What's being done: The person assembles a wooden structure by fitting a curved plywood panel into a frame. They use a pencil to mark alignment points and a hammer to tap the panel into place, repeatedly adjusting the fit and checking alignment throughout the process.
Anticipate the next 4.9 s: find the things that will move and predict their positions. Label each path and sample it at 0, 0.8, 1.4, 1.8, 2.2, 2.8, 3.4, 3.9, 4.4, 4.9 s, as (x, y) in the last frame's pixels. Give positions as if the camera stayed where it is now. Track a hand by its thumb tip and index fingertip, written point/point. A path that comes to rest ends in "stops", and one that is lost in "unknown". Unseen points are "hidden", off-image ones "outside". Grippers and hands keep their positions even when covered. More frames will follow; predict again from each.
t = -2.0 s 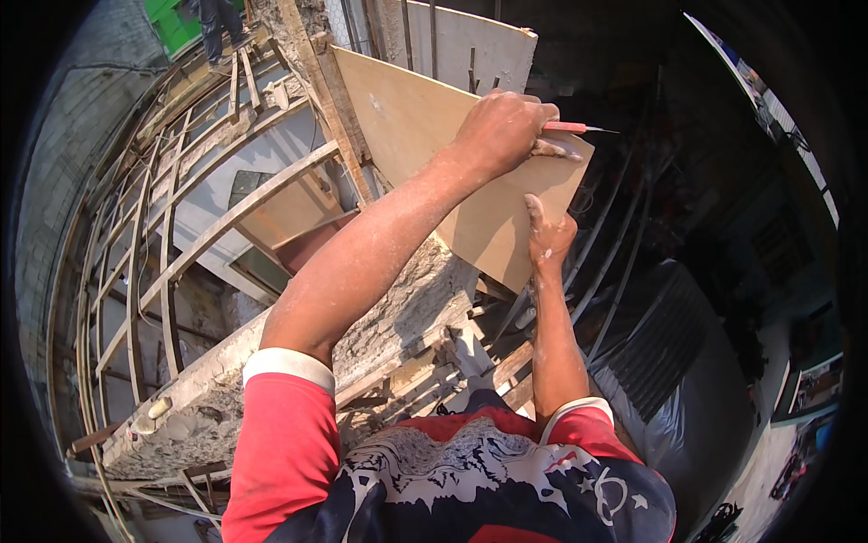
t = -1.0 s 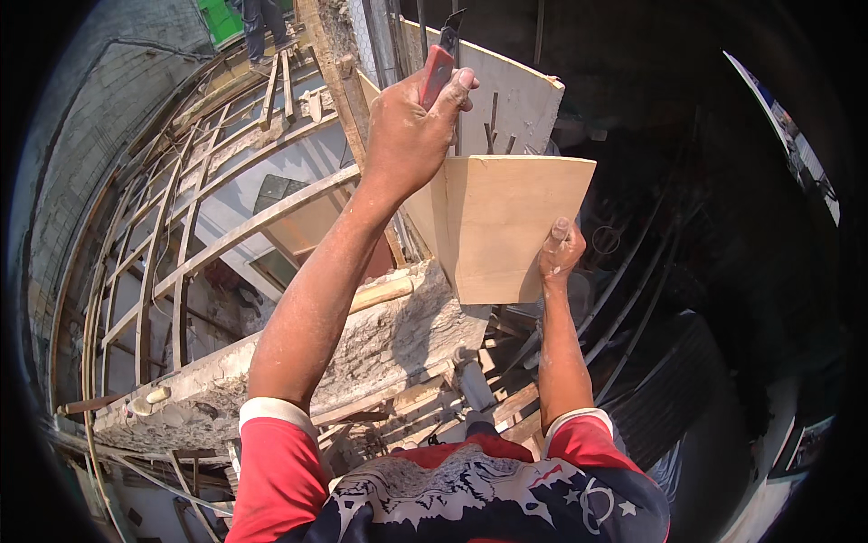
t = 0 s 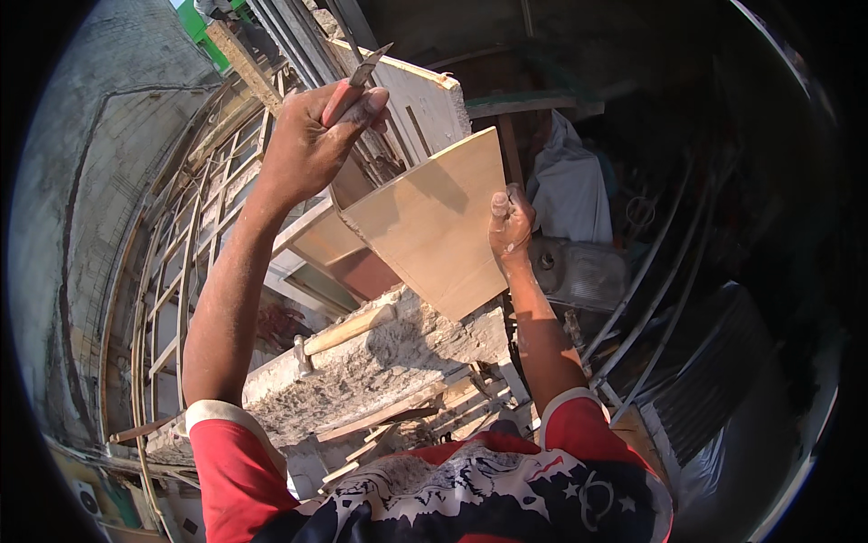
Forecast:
small plywood piece: (437, 224) (443, 226) (450, 224) (442, 231) (450, 236) (432, 253) (439, 229) (437, 227) (444, 228) (434, 236)
red utility knife: (350, 90) (466, 76) (327, 228) (359, 218) (399, 201) (416, 214) (388, 209) (355, 220) (356, 213) (378, 198)
left hand: (384, 104)/(375, 113) (461, 109)/(470, 87) (364, 247)/(343, 201) (377, 240)/(357, 204) (387, 237)/(367, 201) (378, 238)/(363, 207) (378, 220)/(365, 195) (368, 223)/(355, 204) stops
right hand: (492, 193)/(497, 196) (504, 195)/(502, 205) (492, 196)/(499, 191) (502, 195)/(500, 190) (491, 194)/(507, 191) (493, 201)/(501, 191) (504, 204)/(504, 198) (488, 204)/(497, 185) (495, 218)/(501, 201) (492, 216)/(517, 202)

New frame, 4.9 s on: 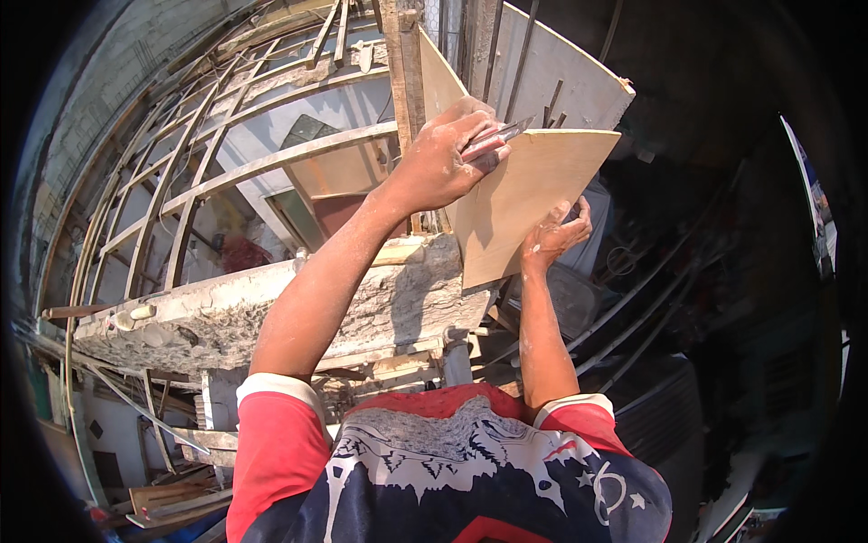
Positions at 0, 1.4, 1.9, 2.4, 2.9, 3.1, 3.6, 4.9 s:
small plywood piece: (522, 197) (542, 207) (544, 213) (559, 218) (586, 239) (571, 230) (568, 229) (353, 341)
red utility knife: (491, 141) (325, 245) (257, 285) (279, 276) (261, 282) (254, 287) stops
left hand: (506, 152)/(493, 130) (326, 244)/(337, 238) (246, 299)/(239, 284) (268, 291)/(264, 271) (260, 294)/(238, 273) (264, 320)/(244, 305) (338, 399)/(338, 395) (347, 386)/(341, 346)
right hand: (563, 203)/(581, 201) (527, 216)/(583, 199) (539, 212)/(584, 196) (553, 209)/(604, 197) (611, 251)/(626, 242) (604, 233)/(613, 226) (602, 225)/(601, 225) (375, 416)/(379, 379)

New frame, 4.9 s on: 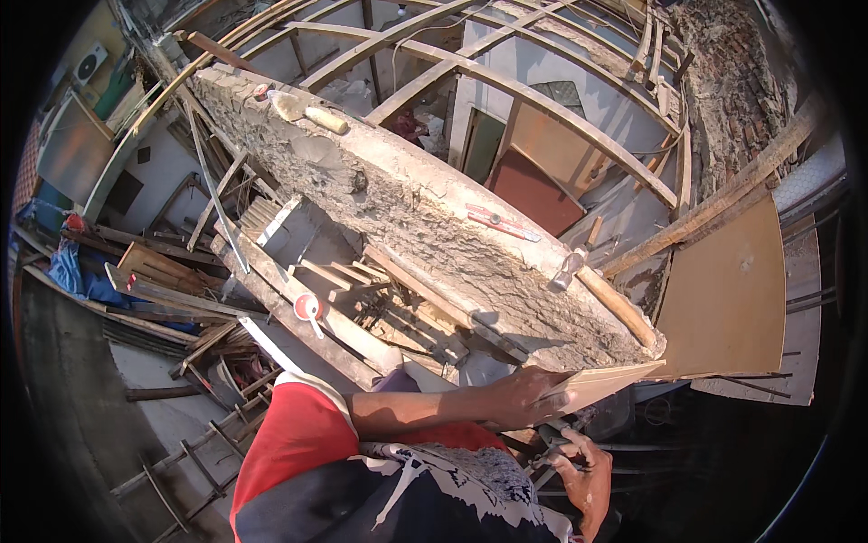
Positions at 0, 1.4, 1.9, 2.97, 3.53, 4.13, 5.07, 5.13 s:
small plywood piece: (597, 384) (263, 320) (264, 306) (252, 290) (269, 214) (719, 370) (745, 409) (747, 408)
metal pincers: hidden hidden (328, 122) (355, 102) (491, 25) (640, 444) (663, 463) (658, 466)
left hand: (559, 411)/(578, 374) (214, 339)/(228, 340) (217, 320)/(228, 321) (205, 327)/(228, 320) (213, 281)/(192, 255) (733, 403)/(751, 349) (798, 383)/(821, 353) (800, 385)/(821, 357)
right hand: (561, 451)/(582, 422) (295, 104)/(304, 86) (332, 127)/(322, 115) (356, 108)/(360, 102) (467, 34)/(474, 47) (604, 442)/(642, 446) (644, 467)/(653, 466) (640, 469)/(647, 467)

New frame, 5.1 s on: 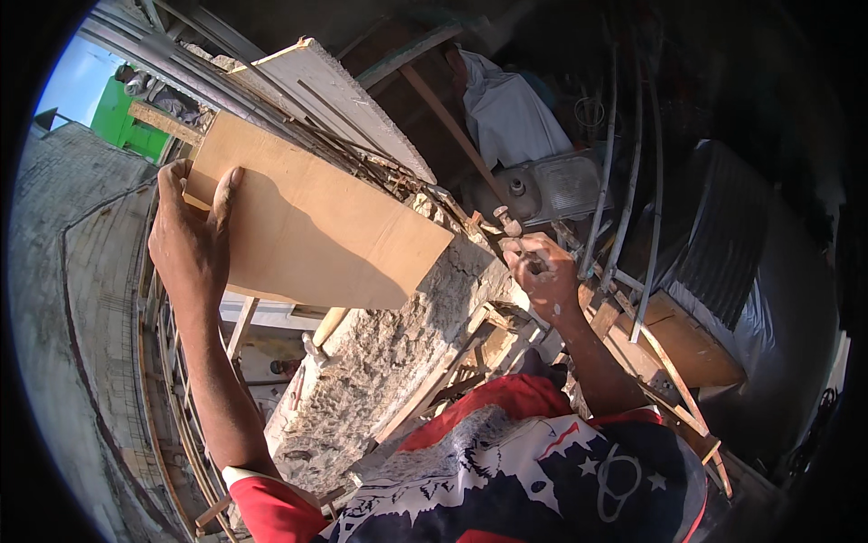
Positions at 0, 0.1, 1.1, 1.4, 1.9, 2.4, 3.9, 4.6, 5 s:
small plywood piece: (312, 224) (322, 205) (377, 187) (373, 183) (377, 188) (383, 200) (385, 212) (413, 276) (420, 282)
metal pincers: (513, 228) (521, 231) (478, 217) (457, 229) (459, 230) (464, 234) (474, 241) (492, 251) (491, 244)
left hand: (231, 174)/(189, 168) (242, 152)/(201, 141) (338, 126)/(304, 108) (344, 122)/(312, 103) (341, 138)/(336, 86) (364, 132)/(345, 101) (360, 153)/(349, 124) (418, 227)/(401, 189) (420, 248)/(405, 218)
right hand: (512, 262)/(513, 246) (517, 266)/(519, 251) (456, 222)/(466, 221) (440, 227)/(454, 220) (442, 224)/(451, 211) (447, 235)/(459, 219) (446, 248)/(464, 240) (475, 260)/(479, 249) (479, 254)/(479, 246)

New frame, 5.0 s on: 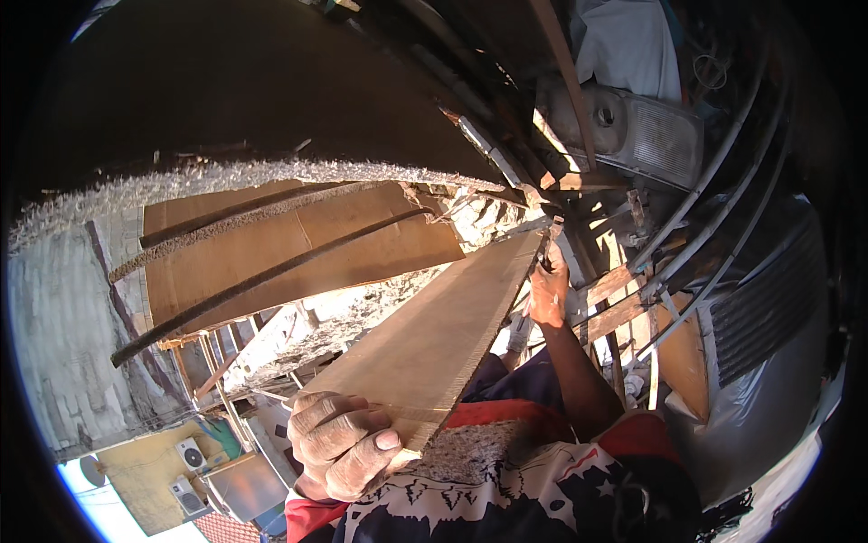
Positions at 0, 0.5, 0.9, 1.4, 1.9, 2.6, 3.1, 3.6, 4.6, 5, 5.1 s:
small plywood piece: (427, 346) (386, 444) (327, 444) (311, 437) (304, 441) (333, 435) (324, 424) (305, 405) (310, 375) stops
red utility knife: (288, 328) (288, 328) (288, 328) (288, 328) (288, 328) (311, 344) (333, 360) (396, 330) (447, 316) (442, 328) (422, 342)
metal pincers: (549, 244) (572, 300) (292, 402) (287, 418) (279, 418) (285, 424) (266, 394) (255, 363) (266, 339) stops
left hand: (415, 436)/(396, 425) (358, 432)/(373, 397) (295, 420)/(306, 401) (286, 429)/(301, 423) (280, 429)/(296, 425) (280, 430)/(296, 427) (273, 404)/(289, 403) (250, 366)/(265, 367) (268, 340)/(278, 342) stops
right hand: (528, 254)/(534, 237) (547, 332)/(553, 316) (303, 422)/(297, 400) (292, 430)/(285, 420) (286, 427)/(286, 413) (267, 340)/(257, 337) (318, 406)/(327, 371) (360, 357)/(376, 338) (421, 324)/(423, 327) (419, 334)/(417, 328) (403, 350)/(401, 345)

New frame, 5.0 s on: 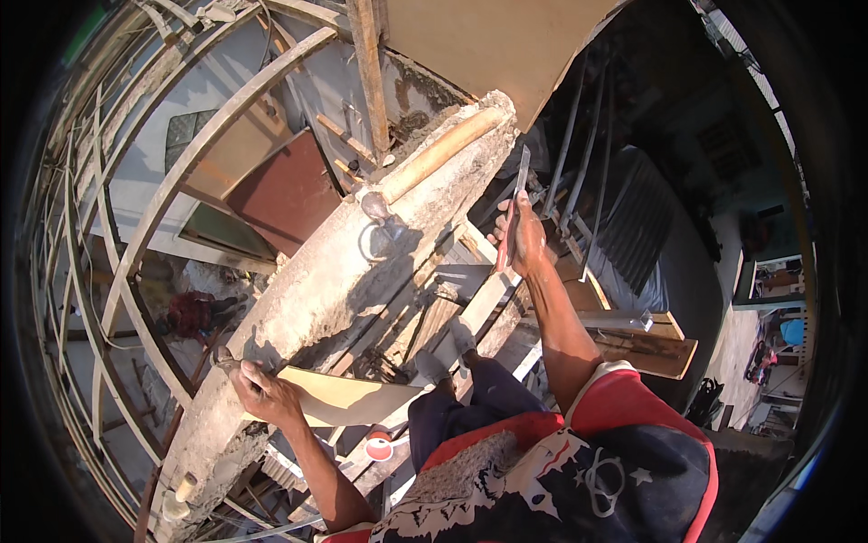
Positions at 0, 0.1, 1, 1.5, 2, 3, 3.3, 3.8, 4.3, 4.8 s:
red utility knife: (514, 210) (502, 234) (510, 389) (527, 305) (558, 93) (526, 153) (568, 78) (552, 98) (514, 170) (528, 138)
right hand: (524, 194)/(500, 211) (518, 215)/(493, 235) (515, 388)/(489, 397) (529, 323)/(511, 328) (540, 104)/(543, 116) (513, 154)/(520, 165) (547, 87)/(551, 101) (532, 105)/(541, 116) (502, 174)/(507, 182) (513, 152)/(520, 161)

